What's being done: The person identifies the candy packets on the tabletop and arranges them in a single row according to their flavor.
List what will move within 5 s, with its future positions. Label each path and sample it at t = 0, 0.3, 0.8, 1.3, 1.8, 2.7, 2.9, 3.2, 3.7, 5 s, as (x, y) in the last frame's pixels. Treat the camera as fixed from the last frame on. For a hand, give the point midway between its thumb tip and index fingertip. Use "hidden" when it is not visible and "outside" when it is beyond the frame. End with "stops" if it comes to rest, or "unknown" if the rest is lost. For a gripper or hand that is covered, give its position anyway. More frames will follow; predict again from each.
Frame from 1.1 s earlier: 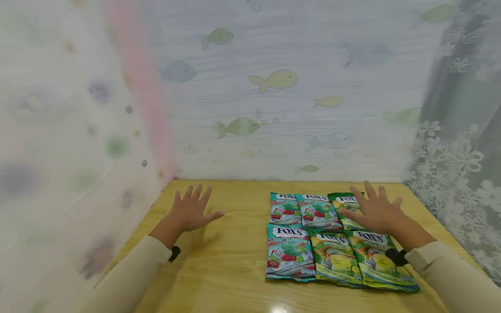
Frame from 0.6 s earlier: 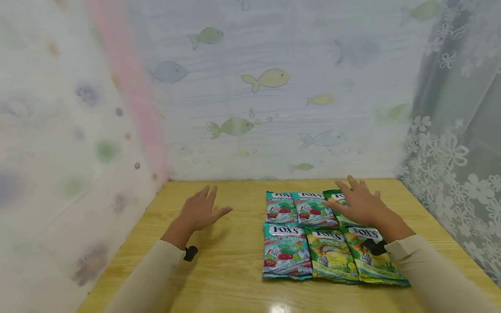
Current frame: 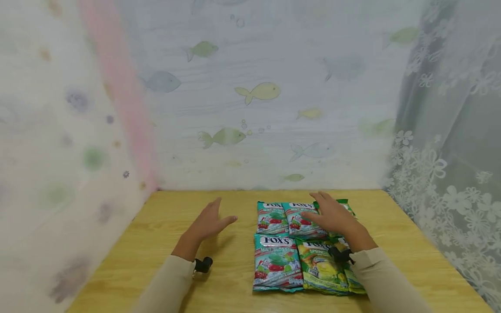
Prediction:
teal Fox's mint candy packet: (272, 218) (272, 218) (272, 218) (272, 218) (274, 216) (260, 218) (260, 218) (259, 216) (253, 212) (207, 207)
left hand: (226, 206) (233, 206) (246, 210) (257, 218) (260, 221) (243, 222) (243, 222) (243, 220) (236, 215) (188, 210)
right hand: (304, 203) (296, 200) (290, 204) (284, 216) (281, 218) (277, 221) (276, 222) (273, 224) (266, 213) (218, 209)

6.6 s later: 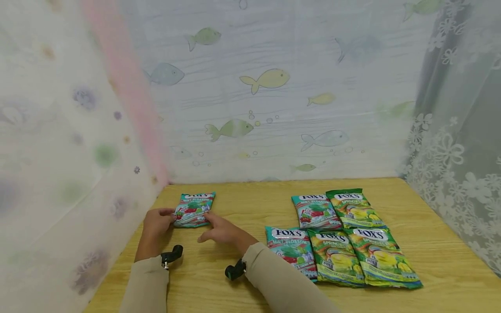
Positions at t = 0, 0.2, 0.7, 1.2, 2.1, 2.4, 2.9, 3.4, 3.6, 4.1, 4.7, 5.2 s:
left hand: (173, 214) (173, 215) (175, 214) (176, 215) (185, 199) (193, 194) (211, 192) (227, 192) (235, 195) (253, 199) (271, 199) (285, 200)
right hand: (198, 223) (198, 224) (201, 221) (203, 221) (213, 205) (225, 201) (241, 200) (263, 197) (274, 194) (294, 191) (312, 192) (321, 192)

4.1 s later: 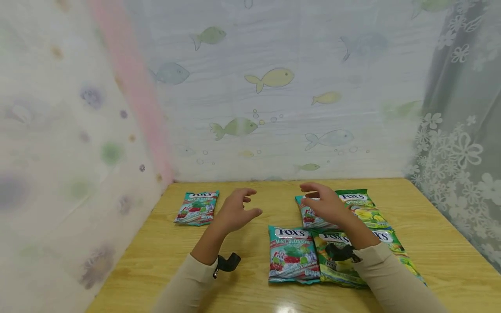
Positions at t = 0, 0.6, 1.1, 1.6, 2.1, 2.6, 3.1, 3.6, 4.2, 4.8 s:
teal Fox's mint candy packet: (316, 213) (316, 213) (316, 213) (316, 213) (320, 212) (316, 211) (309, 211) (309, 210) (308, 211) (304, 207)
left hand: (257, 200) (275, 201) (289, 201) (299, 208) (302, 211) (300, 209) (293, 206) (293, 207) (292, 208) (288, 204)
right hand: (298, 193) (317, 193) (326, 193) (331, 197) (326, 205) (322, 205) (314, 205) stops

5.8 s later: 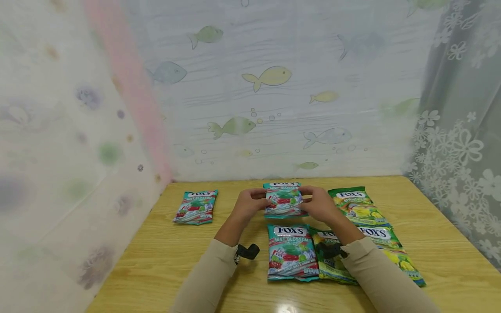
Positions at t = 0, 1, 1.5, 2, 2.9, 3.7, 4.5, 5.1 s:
teal Fox's mint candy packet: (283, 200) (264, 203) (252, 203) (243, 203) (234, 209) (228, 209) stops
left hand: (267, 195) (248, 197) (237, 197) (228, 199) (219, 206) (213, 207) (209, 208) (214, 203)
right hand: (296, 196) (277, 198) (265, 200) (254, 200) (247, 205) (240, 207) stops

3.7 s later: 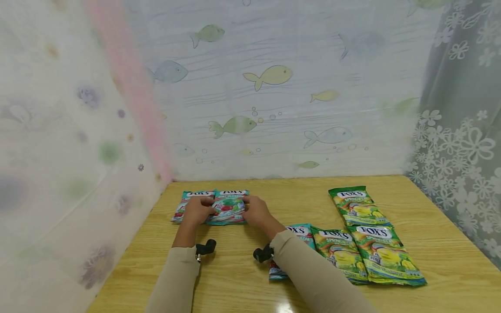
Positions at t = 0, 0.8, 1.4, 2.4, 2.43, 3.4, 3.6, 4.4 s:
left hand: (214, 206) (209, 206) (214, 201) (244, 199) (245, 199) (267, 225) (270, 235) (271, 238)
right hand: (240, 206) (237, 207) (238, 207) (260, 212) (262, 212) (296, 219) (299, 222) (300, 224)

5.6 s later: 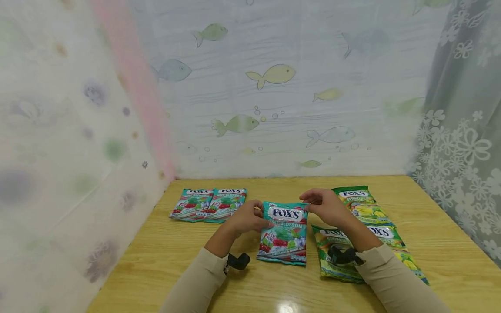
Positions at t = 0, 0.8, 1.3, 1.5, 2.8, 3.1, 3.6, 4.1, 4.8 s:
teal Fox's mint candy packet: (283, 233) (279, 221) (282, 216) (282, 213) (271, 194) (267, 194) (261, 196) (258, 199) (258, 203)
left hand: (265, 219) (261, 211) (267, 212) (268, 211) (253, 189) (248, 190) (244, 190) (242, 193) (242, 196)
right hand: (301, 203) (287, 220) (290, 218) (291, 212) (286, 187) (281, 189) (275, 191) (271, 194) (272, 199)

